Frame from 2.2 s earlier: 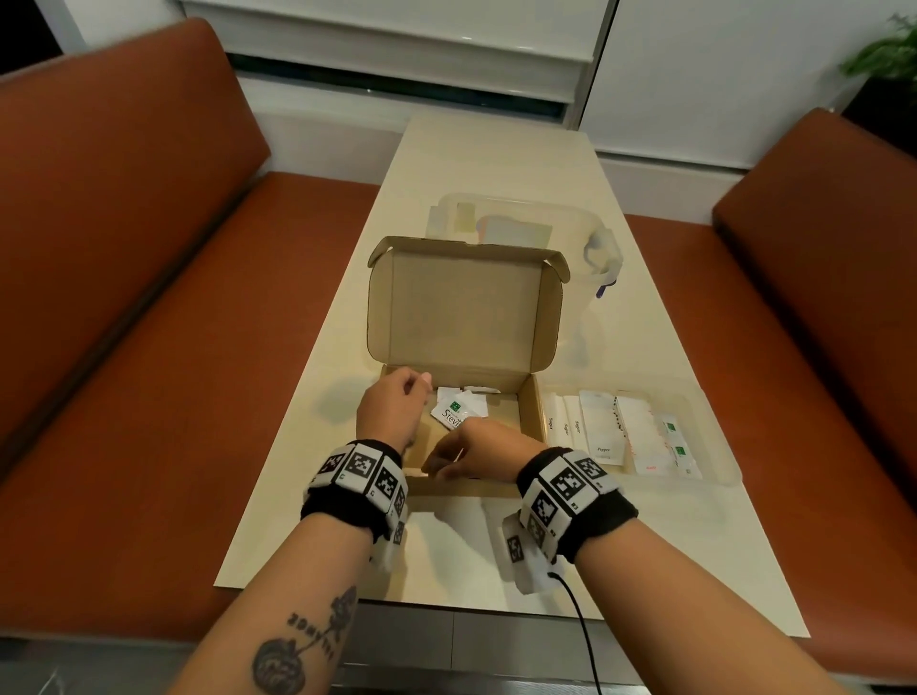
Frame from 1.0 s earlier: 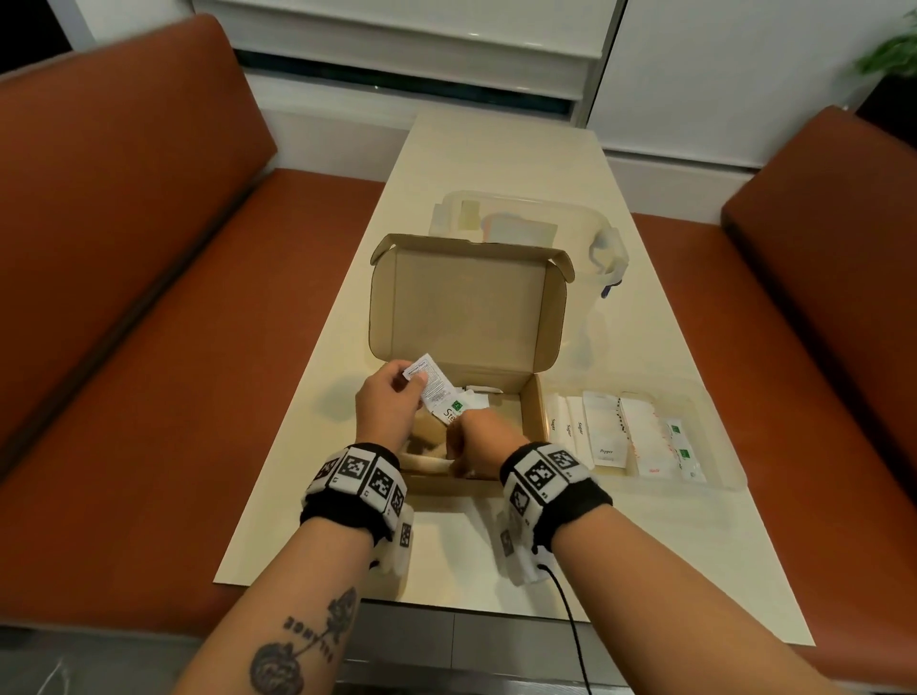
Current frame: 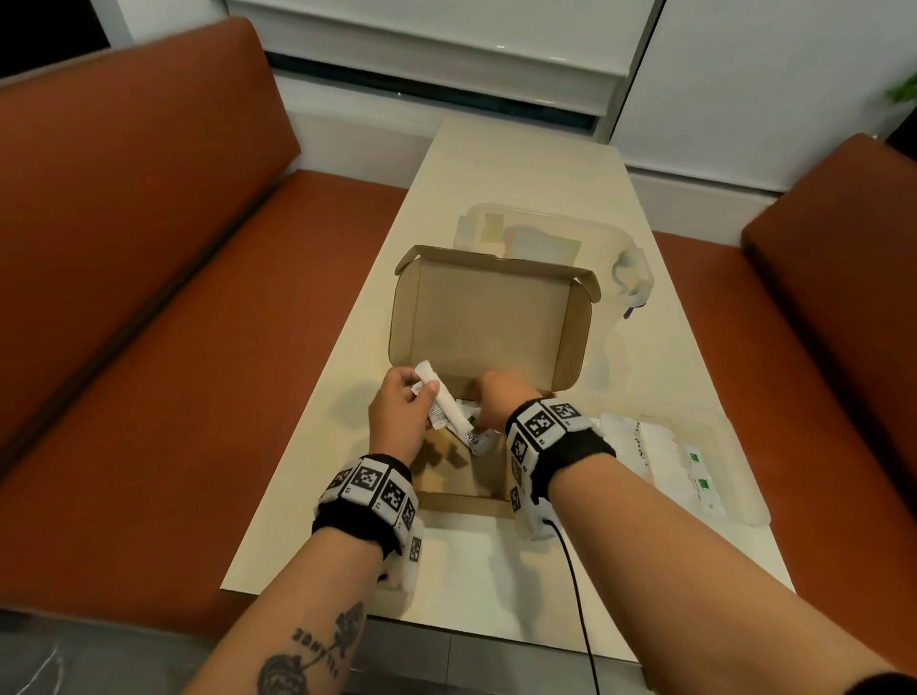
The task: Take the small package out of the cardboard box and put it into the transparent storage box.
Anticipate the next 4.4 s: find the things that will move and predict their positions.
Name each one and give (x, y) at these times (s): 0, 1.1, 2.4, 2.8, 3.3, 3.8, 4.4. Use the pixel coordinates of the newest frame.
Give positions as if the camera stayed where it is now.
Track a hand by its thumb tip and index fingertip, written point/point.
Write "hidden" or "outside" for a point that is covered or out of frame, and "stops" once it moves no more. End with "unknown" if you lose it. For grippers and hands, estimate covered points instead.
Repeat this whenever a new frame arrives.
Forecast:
long white stick sachet: (446, 401) (444, 406) (462, 424) (465, 427) (455, 420) (445, 414) (442, 419)
left hand: (430, 379)/(422, 378) (430, 387)/(425, 380) (429, 381)/(424, 381) (428, 387)/(421, 371) (427, 372)/(437, 379) (411, 373)/(422, 369) (412, 374)/(422, 372)
right hand: (474, 426)/(481, 404) (483, 443)/(479, 426) (491, 417)/(491, 411) (499, 413)/(498, 411) (455, 387)/(449, 389) (463, 414)/(474, 405) (455, 410)/(473, 417)

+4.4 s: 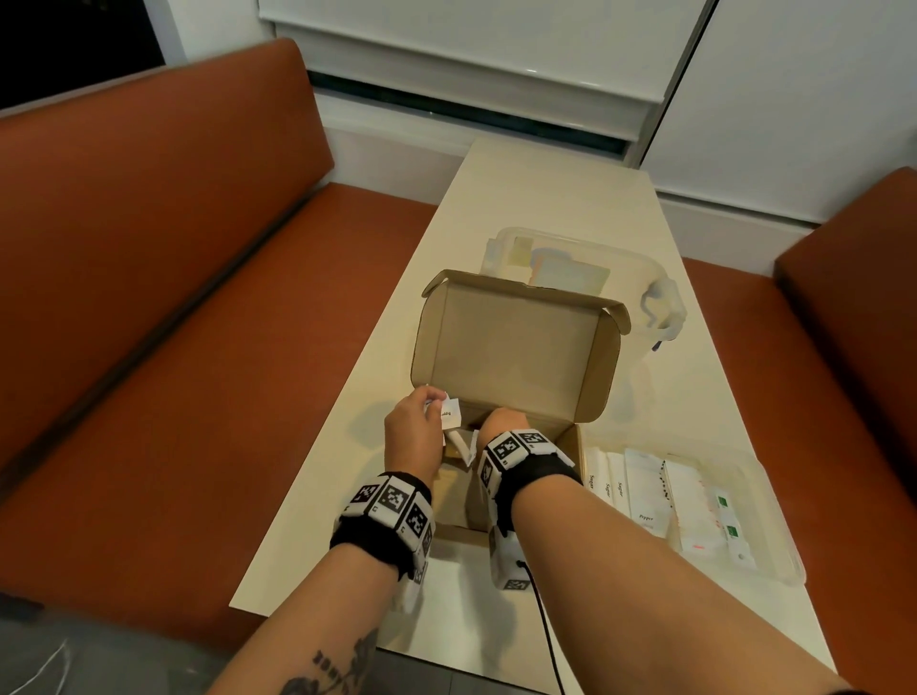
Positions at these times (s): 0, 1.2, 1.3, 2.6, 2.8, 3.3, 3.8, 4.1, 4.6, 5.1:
bunch of small white sachets: (453, 421) (458, 423) (469, 424) (625, 418) (632, 429) (626, 448) (624, 440) (626, 438) (611, 436) (607, 439)
long white stick sachet: (460, 444) (466, 448) (478, 451) (638, 450) (643, 463) (654, 481) (649, 479) (645, 478) (632, 485) (627, 489)
small white square sachet: hidden (495, 426) (508, 429) (665, 522) (663, 523) (662, 523) (662, 523) (662, 523) hidden hidden
left hand: (432, 397)/(442, 395) (437, 398)/(447, 396) (449, 401)/(460, 398) (612, 396)/(626, 393) (616, 409)/(632, 409) (610, 434)/(626, 432) (634, 434)/(625, 415) (635, 444)/(628, 418) (619, 443)/(619, 418) (614, 449)/(615, 421)
right hand: (473, 435)/(491, 443) (498, 441)/(507, 433) (512, 450)/(518, 441) (655, 507)/(648, 501) (653, 508)/(645, 503) (660, 461)/(659, 461) (646, 441)/(656, 449) (664, 432)/(677, 439) (655, 499)/(644, 489) (659, 504)/(637, 492)

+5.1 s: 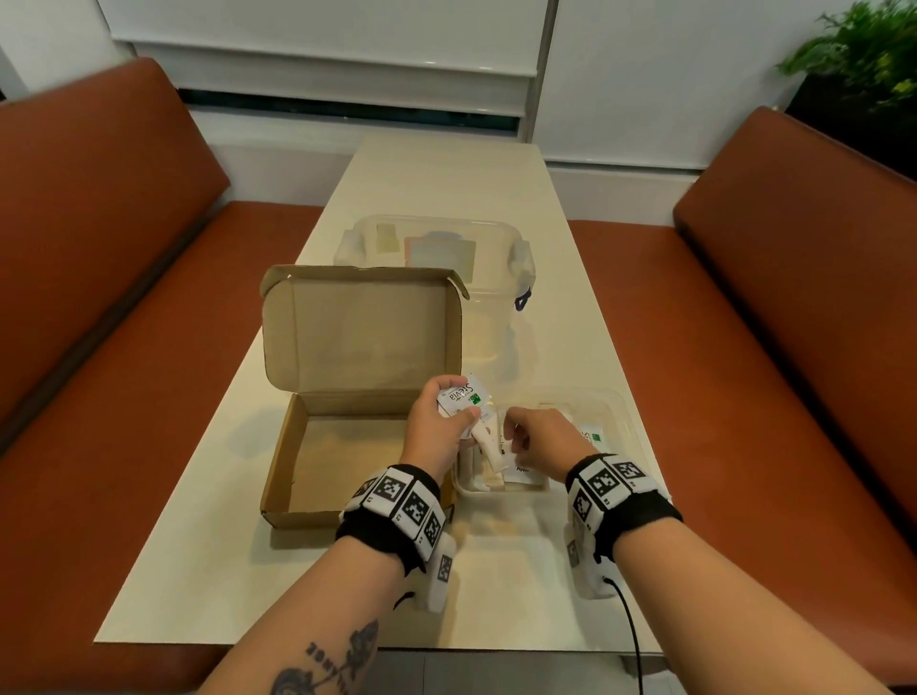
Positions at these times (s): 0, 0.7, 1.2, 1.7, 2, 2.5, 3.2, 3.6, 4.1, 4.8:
bunch of small white sachets: (466, 401) (468, 403) (453, 403) (485, 423) (475, 415) (455, 389) (447, 385) (437, 389) (465, 406) (492, 414)
long white stick sachet: (489, 444) (489, 434) (510, 421) (513, 420) (505, 426) (528, 412) (499, 437) (480, 453) hidden hidden
white and green Stevia sachet: (463, 396) (466, 399) (450, 399) hidden hidden hidden hidden hidden (463, 396) (586, 402)
left hand: (475, 409)/(468, 382) (477, 408)/(472, 383) (458, 407)/(463, 380) (497, 405)/(502, 401) (487, 400)/(485, 402) (479, 388)/(481, 388) (462, 378)/(462, 375) (443, 386)/(455, 377) (466, 403)/(461, 354) (508, 427)/(503, 380)
right hand: (531, 452)/(510, 445) (476, 436)/(499, 423) (519, 437)/(520, 430) (522, 426)/(512, 420) (507, 434)/(510, 430) (539, 380)/(548, 396) (491, 427)/(503, 421) (477, 440)/(483, 405) (499, 393)/(494, 393) (598, 392)/(594, 390)

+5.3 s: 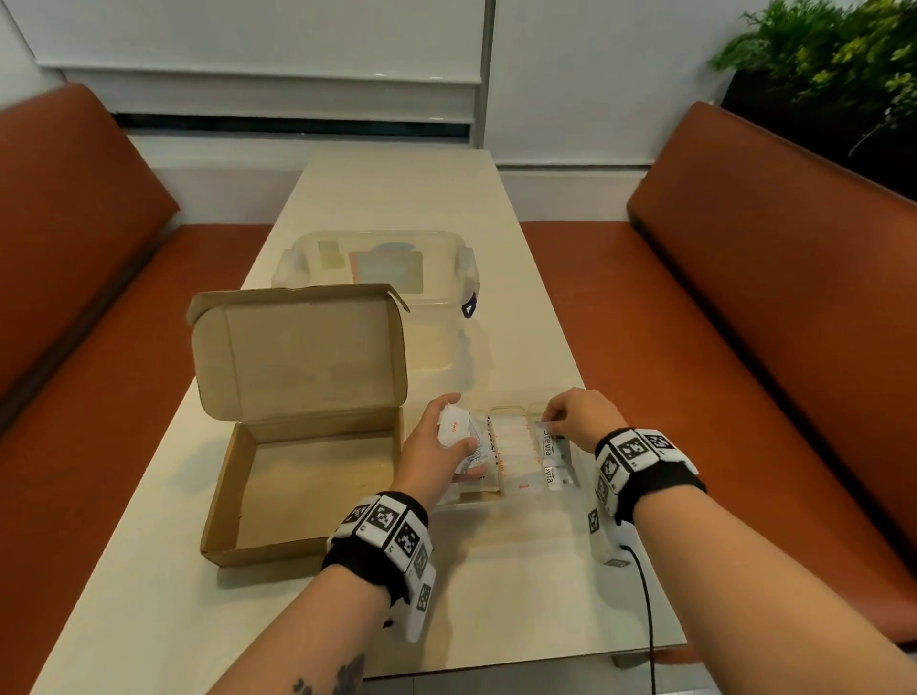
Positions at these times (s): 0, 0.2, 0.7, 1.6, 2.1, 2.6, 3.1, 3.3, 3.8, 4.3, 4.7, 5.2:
bunch of small white sachets: (460, 431) (460, 433) (456, 435) (464, 436) (459, 443) (455, 450) (452, 451) (453, 448) (454, 446) (455, 432) (445, 429) (449, 449)
left hand: (473, 444)/(465, 398) (473, 448)/(466, 400) (470, 449)/(462, 403) (485, 457)/(477, 432) (473, 425)/(475, 422) (451, 432)/(463, 429) (448, 434)/(463, 429) (444, 437)/(461, 422) (450, 436)/(452, 403) (449, 415)/(463, 410) (439, 414)/(446, 414) (440, 434)/(443, 427)
right hand: (546, 421)/(545, 426) (546, 422)/(544, 424) (549, 459)/(543, 437) (466, 432)/(469, 424) (477, 436)/(480, 413) (517, 461)/(516, 451) (527, 474)/(521, 468) (531, 475)/(521, 479) (521, 486)/(524, 477) (452, 453)/(472, 432) (473, 453)/(479, 442) (532, 465)/(527, 463)

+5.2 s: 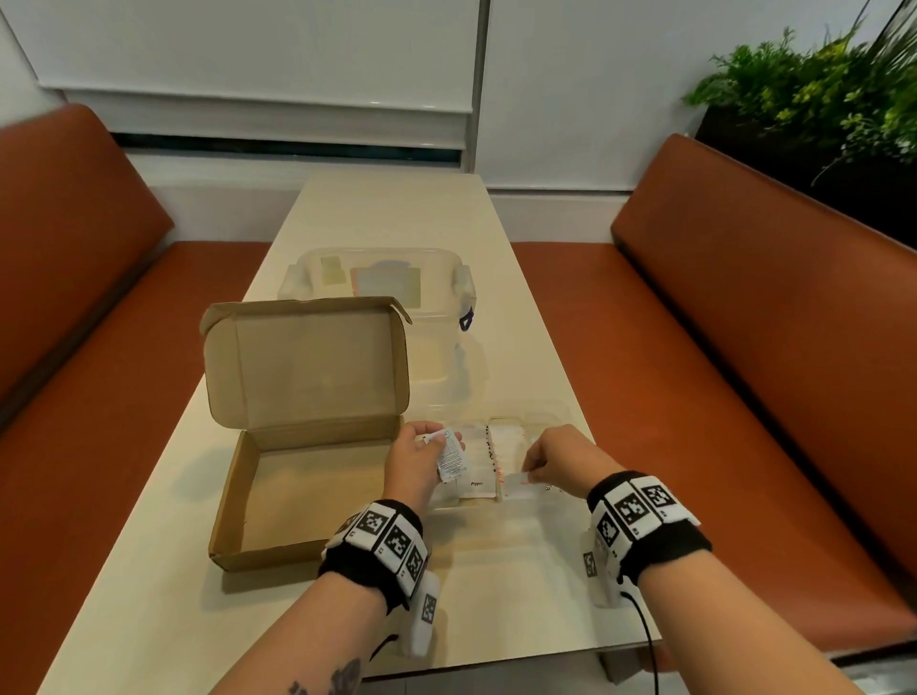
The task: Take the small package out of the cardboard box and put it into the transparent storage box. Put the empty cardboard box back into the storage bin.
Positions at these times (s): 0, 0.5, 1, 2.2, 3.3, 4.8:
bunch of small white sachets: (449, 454) (448, 455) (472, 446) (558, 437) (546, 458) hidden
left hand: (440, 440)/(443, 433) (438, 439)/(443, 433) (460, 427)/(468, 424) (544, 450)/(531, 442) (553, 504)/(549, 494) (184, 351)/(218, 353)
right hand: (528, 470)/(523, 468) (529, 484)/(524, 486) (497, 446)/(506, 455) (568, 431)/(573, 416) (548, 452)/(543, 444) (386, 317)/(406, 320)

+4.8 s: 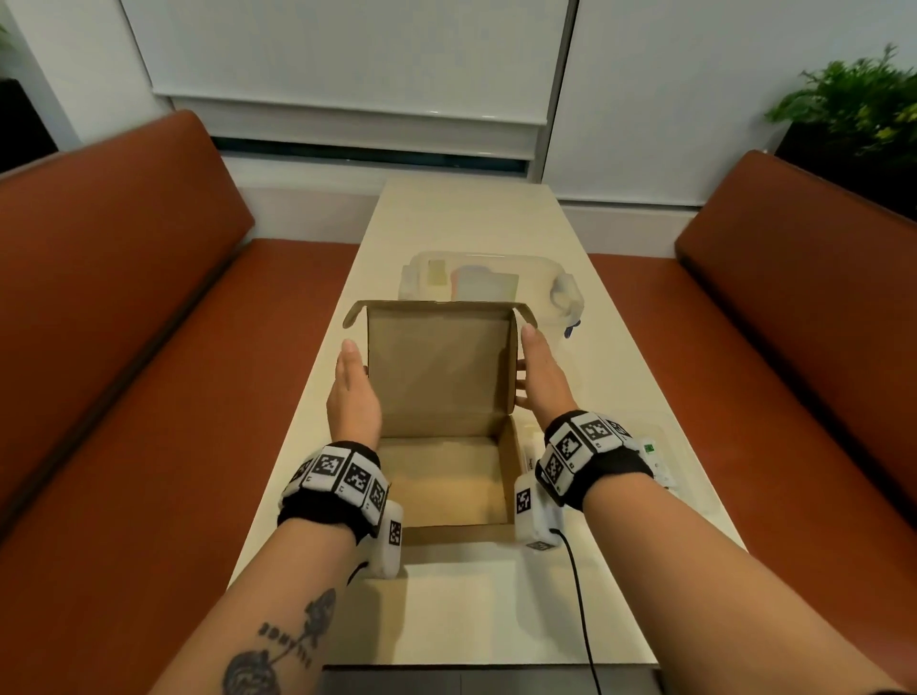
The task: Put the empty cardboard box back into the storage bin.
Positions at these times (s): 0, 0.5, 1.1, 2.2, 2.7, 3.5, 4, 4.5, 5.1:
brown cardboard box: (443, 426) (434, 429) (423, 448) (407, 447) (398, 409) (497, 246) (491, 281) (489, 296) (489, 300)
left hand: (344, 340)/(356, 344) (287, 346)/(362, 352) (333, 372)/(353, 380) (351, 430)/(323, 450) (328, 395)/(314, 424) (442, 245)/(423, 232) (439, 275)/(430, 267) (448, 297)/(439, 304) (485, 292)/(455, 315)
right hand: (525, 320)/(527, 324) (560, 316)/(506, 351) (490, 373)/(485, 387) (461, 454)/(475, 446) (465, 425)/(468, 415) (552, 262)/(569, 234) (542, 288)/(539, 282) (530, 299)/(533, 301) (519, 304)/(522, 319)

